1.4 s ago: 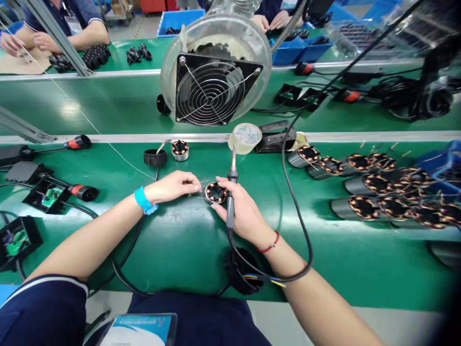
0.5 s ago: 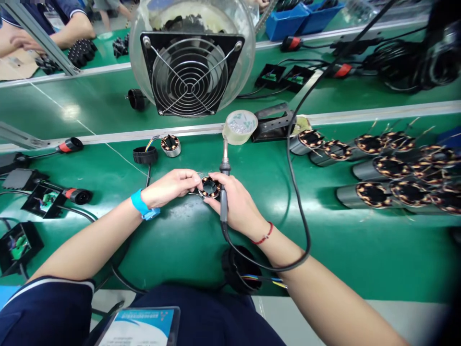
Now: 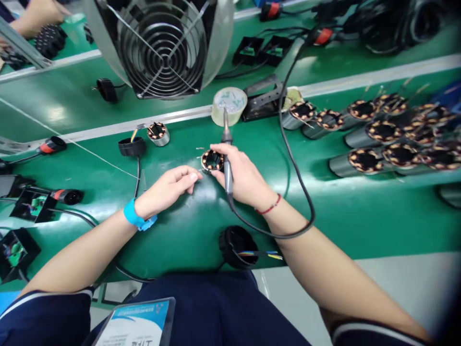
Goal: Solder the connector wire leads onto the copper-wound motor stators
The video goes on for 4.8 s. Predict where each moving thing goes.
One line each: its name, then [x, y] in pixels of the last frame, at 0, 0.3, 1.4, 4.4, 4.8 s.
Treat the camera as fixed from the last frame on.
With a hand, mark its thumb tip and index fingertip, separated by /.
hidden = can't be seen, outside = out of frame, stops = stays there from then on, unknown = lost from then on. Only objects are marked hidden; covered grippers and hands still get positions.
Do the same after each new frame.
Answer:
gray soldering iron: [228, 163] [260, 149] [233, 183] [254, 184] [250, 181]
black connector cap with cable and wire leads: [238, 247] [239, 248] [201, 206] [181, 175] [179, 174]
thin silver solder wire: [76, 144] [119, 175] [68, 160] [100, 143] [102, 143]
left hand: [198, 176]/[203, 185] [232, 235]/[236, 238] [198, 200]/[196, 207] [181, 169]/[182, 176] [180, 168]/[181, 175]
right hand: [213, 174]/[210, 151] [239, 155]/[242, 132] [205, 189]/[208, 164] [226, 183]/[223, 173] [228, 182]/[226, 172]

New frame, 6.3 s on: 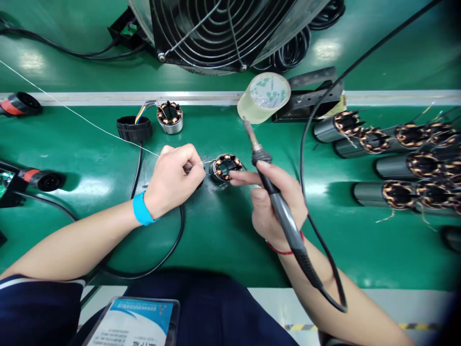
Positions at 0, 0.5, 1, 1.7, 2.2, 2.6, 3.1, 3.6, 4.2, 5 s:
gray soldering iron: [275, 195] [251, 179] [248, 182] [261, 170] [257, 172] [258, 180] [254, 176] [236, 171] [284, 239] [281, 237]
black connector cap with cable and wire leads: [189, 173] [191, 175] [194, 181] [199, 191] [197, 196] [195, 198] [189, 185] [188, 180] [191, 179] [192, 178]
thin silver solder wire: [86, 120] [71, 119] [55, 114] [57, 95] [50, 87] [45, 86] [58, 113] [65, 116] [92, 124] [101, 130]
left hand: [195, 165]/[195, 174] [195, 161]/[195, 170] [204, 162]/[199, 165] [222, 172]/[204, 177] [220, 177]/[202, 179] [219, 177]/[202, 181] [203, 173]/[200, 178] [199, 165]/[198, 170] stops
right hand: [251, 192]/[259, 162] [224, 178]/[223, 148] [217, 173]/[230, 146] [219, 174]/[238, 137] [217, 180]/[232, 139] [217, 179]/[238, 143] [222, 176]/[230, 146] [214, 167]/[218, 139] [251, 220]/[256, 208] [249, 218]/[255, 205]

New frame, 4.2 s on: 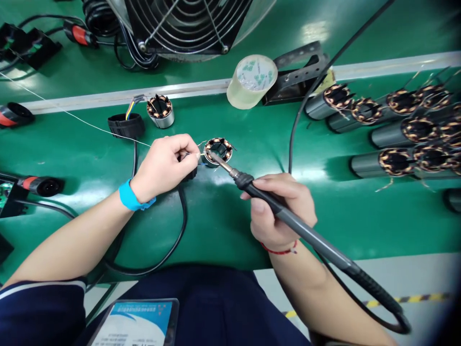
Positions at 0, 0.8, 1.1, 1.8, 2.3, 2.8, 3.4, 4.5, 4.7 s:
gray soldering iron: [281, 211] [278, 210] [276, 211] [273, 211] [273, 211] [270, 195] [241, 167] [280, 207] [285, 204]
thin silver solder wire: [83, 121] [92, 126] [93, 126] [91, 127] [91, 127] [89, 127] [69, 119] [89, 125] [91, 126]
right hand: [249, 200]/[251, 186] [247, 198]/[251, 183] [245, 199]/[248, 184] [243, 199]/[247, 184] [242, 199]/[246, 185] [239, 188]/[252, 157] [217, 161]/[219, 133] [242, 190]/[247, 185] [245, 187]/[252, 181]

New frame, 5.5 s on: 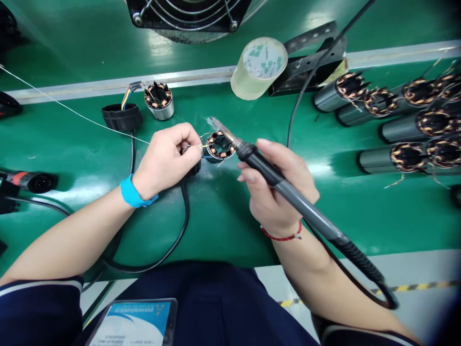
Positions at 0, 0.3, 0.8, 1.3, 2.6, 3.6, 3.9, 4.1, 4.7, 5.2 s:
gray soldering iron: [279, 183] [276, 173] [252, 165] [313, 184] [314, 186] [246, 167] [234, 166] [239, 162] [241, 162] [245, 160]
thin silver solder wire: [81, 115] [73, 113] [56, 108] [52, 106] [82, 117] [48, 103] [42, 114] [26, 105] [12, 87] [21, 84]
left hand: [196, 147]/[196, 154] [194, 148]/[196, 155] [195, 149]/[196, 155] [192, 154]/[194, 160] [192, 151]/[194, 157] [192, 149]/[193, 156] [189, 144]/[194, 147] [184, 140]/[185, 146] [196, 153]/[201, 158] [200, 160]/[198, 164]
right hand: [238, 176]/[259, 143] [243, 160]/[249, 123] [220, 158]/[226, 124] [272, 168]/[266, 150] [275, 171]/[266, 154] [217, 165]/[222, 132] [210, 163]/[206, 138] [212, 161]/[216, 133] [211, 164]/[219, 130] [214, 161]/[221, 133]

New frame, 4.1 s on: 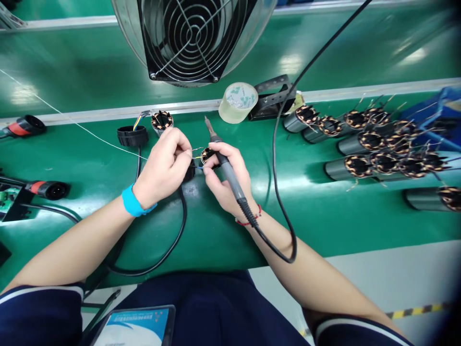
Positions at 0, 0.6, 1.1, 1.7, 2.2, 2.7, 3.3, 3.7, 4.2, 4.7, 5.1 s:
gray soldering iron: [227, 169] [228, 168] [231, 167] [232, 164] [272, 177] [268, 205] [270, 206] [268, 208] [270, 202] [237, 158] [260, 161]
thin silver solder wire: [81, 127] [78, 116] [79, 113] [83, 133] [90, 134] [101, 138] [103, 139] [104, 140] [103, 139] [91, 133] [79, 124]
left hand: [185, 153]/[186, 156] [195, 162]/[198, 165] [198, 168]/[196, 172] [193, 164]/[193, 172] [194, 162]/[195, 169] [195, 161]/[196, 170] [194, 160]/[195, 169] [195, 159]/[195, 168] [196, 160]/[196, 168] [195, 160]/[194, 167] [194, 156]/[194, 163]
right hand: [207, 169]/[209, 147] [206, 172]/[210, 145] [209, 169]/[212, 147] [211, 162]/[208, 143] [241, 176]/[241, 155] [242, 195]/[245, 183] [241, 197]/[245, 184] [243, 197]/[245, 185] [243, 194]/[250, 177] [219, 160]/[215, 134] [236, 149]/[235, 129]

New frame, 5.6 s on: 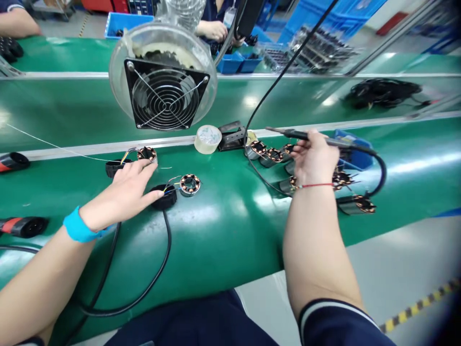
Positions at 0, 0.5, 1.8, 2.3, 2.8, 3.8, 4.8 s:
gray soldering iron: [313, 138] [261, 127] [251, 129] stops
black connector cap with cable and wire leads: [164, 197] [166, 195] [164, 186] [143, 183] [135, 175] [159, 192] [163, 185]
left hand: [161, 189]/[158, 164] [161, 191]/[156, 169] [171, 178]/[174, 182] [180, 178]/[178, 183] [179, 178]/[172, 182] [177, 179]/[176, 185] outside/[46, 4]
right hand: [306, 126]/[309, 133] [270, 118]/[270, 126] [189, 182]/[181, 174] [185, 176]/[182, 181] [184, 183]/[177, 177] [192, 180]/[185, 167] [192, 187]/[187, 165]

